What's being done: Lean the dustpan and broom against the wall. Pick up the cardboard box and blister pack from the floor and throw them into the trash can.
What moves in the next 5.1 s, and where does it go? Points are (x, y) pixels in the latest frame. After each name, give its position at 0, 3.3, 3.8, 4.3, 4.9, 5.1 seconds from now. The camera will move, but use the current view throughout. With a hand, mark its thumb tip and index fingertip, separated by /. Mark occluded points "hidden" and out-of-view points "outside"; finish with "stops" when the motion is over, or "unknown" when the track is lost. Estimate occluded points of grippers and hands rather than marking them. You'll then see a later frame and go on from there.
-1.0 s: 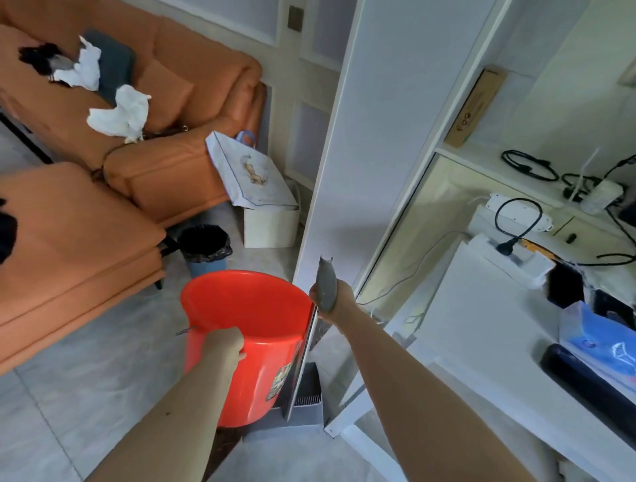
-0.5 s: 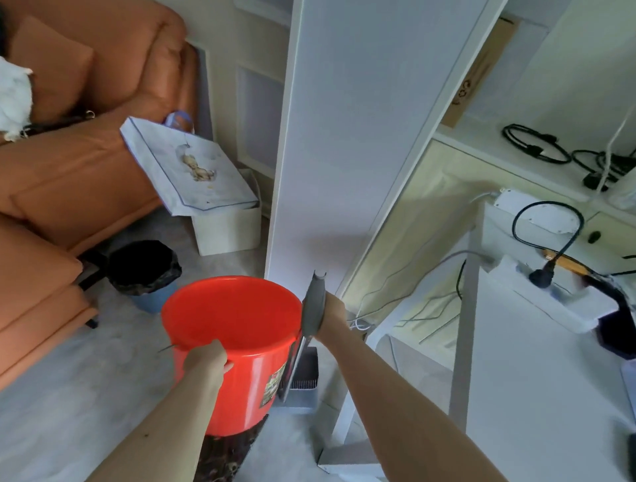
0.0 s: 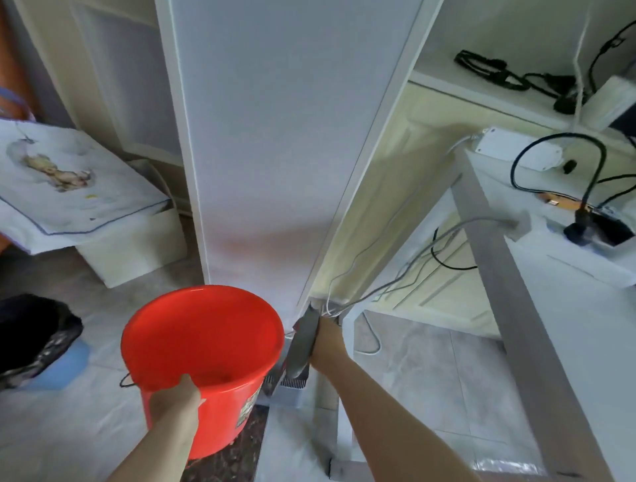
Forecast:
red plastic bucket: (204, 358) (218, 332) (218, 332) hidden hidden hidden
right hand: (309, 325)/(303, 325) (276, 479)/(281, 458) outside outside unknown

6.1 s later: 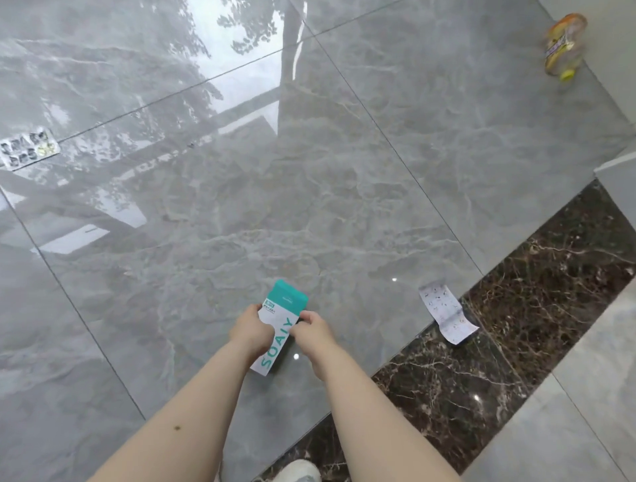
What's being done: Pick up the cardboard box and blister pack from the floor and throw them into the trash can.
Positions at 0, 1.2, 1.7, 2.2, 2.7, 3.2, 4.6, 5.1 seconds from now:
teal and white cardboard box: (278, 326) (234, 263) (150, 208) (136, 171) (151, 181) (164, 202) outside hidden
silver blister pack: (28, 148) (28, 148) (28, 148) (28, 148) (28, 148) (24, 153) outside hidden
left hand: (264, 327)/(262, 308) (124, 213)/(139, 232) outside outside outside (5, 148)/outside outside unknown
right hand: (291, 331)/(293, 316) (185, 243)/(173, 214) outside outside outside/(6, 83) (30, 123)/(53, 120) outside unknown

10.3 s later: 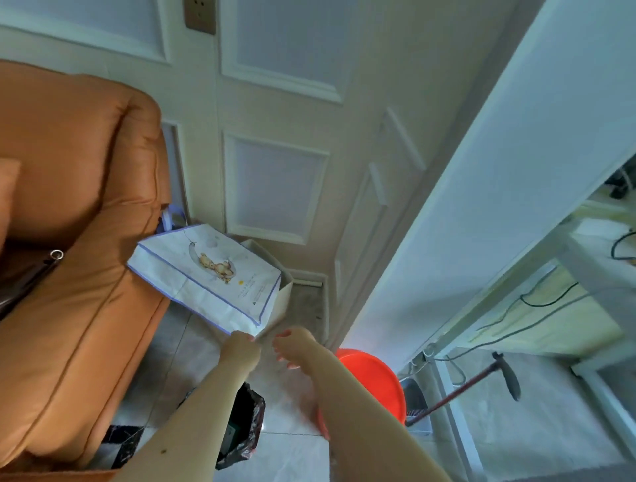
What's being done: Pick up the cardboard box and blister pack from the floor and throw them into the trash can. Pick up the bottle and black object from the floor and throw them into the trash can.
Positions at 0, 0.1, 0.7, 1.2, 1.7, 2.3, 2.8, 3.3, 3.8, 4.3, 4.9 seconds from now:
right hand: (278, 345)/(277, 343) (300, 335)/(297, 335) outside unknown

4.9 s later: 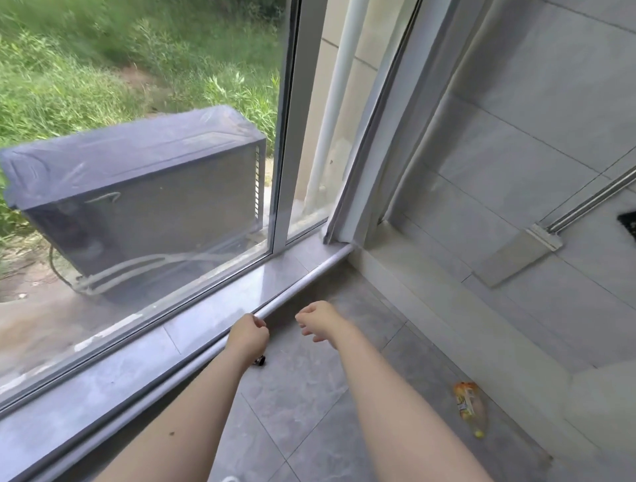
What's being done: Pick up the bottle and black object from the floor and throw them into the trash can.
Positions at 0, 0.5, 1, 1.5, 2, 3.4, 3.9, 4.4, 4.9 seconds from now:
small black object: (260, 361) (260, 361) (260, 361) (258, 354) (261, 361) (407, 355) (479, 398) (522, 407) (555, 401)
left hand: (257, 329)/(264, 329) (262, 334)/(266, 339) (254, 355)/(252, 350) (253, 359)/(248, 353) (255, 361)/(253, 363) (397, 343)/(400, 344) (472, 382)/(472, 383) (518, 389)/(516, 390) (546, 385)/(549, 389)
right hand: (302, 317)/(301, 320) (288, 308)/(286, 310) (274, 347)/(270, 348) (264, 355)/(266, 346) (267, 356)/(262, 359) (415, 360)/(413, 351) (488, 403)/(487, 395) (530, 417)/(528, 409) (560, 407)/(566, 407)

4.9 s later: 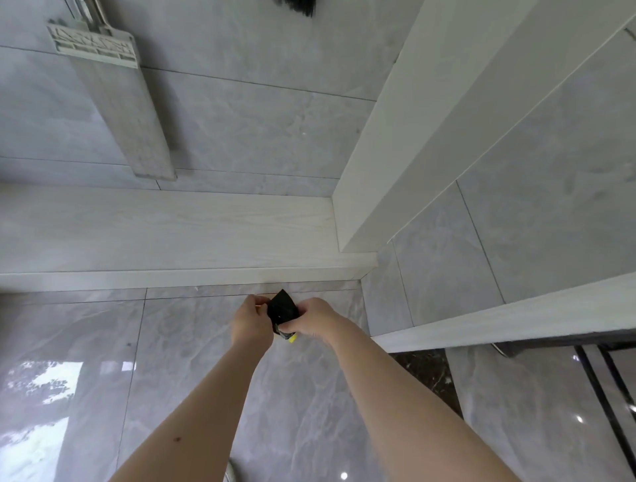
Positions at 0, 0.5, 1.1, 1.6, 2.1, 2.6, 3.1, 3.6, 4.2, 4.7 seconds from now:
small black object: (283, 311) (302, 287) (288, 290) (273, 299) (267, 287) (227, 248) outside hidden hidden hidden
plastic bottle with orange label and yellow cap: (288, 335) (288, 335) (288, 335) (270, 320) (258, 311) (219, 286) outside hidden hidden hidden
left hand: (258, 308)/(268, 302) (268, 292)/(272, 287) (265, 308)/(254, 309) (258, 309)/(255, 321) (245, 300)/(240, 312) (194, 273)/(195, 290) outside unknown
right hand: (281, 329)/(285, 326) (300, 299)/(306, 295) (282, 295)/(292, 293) (268, 298)/(279, 302) (259, 286)/(267, 293) (219, 248)/(222, 259) outside unknown

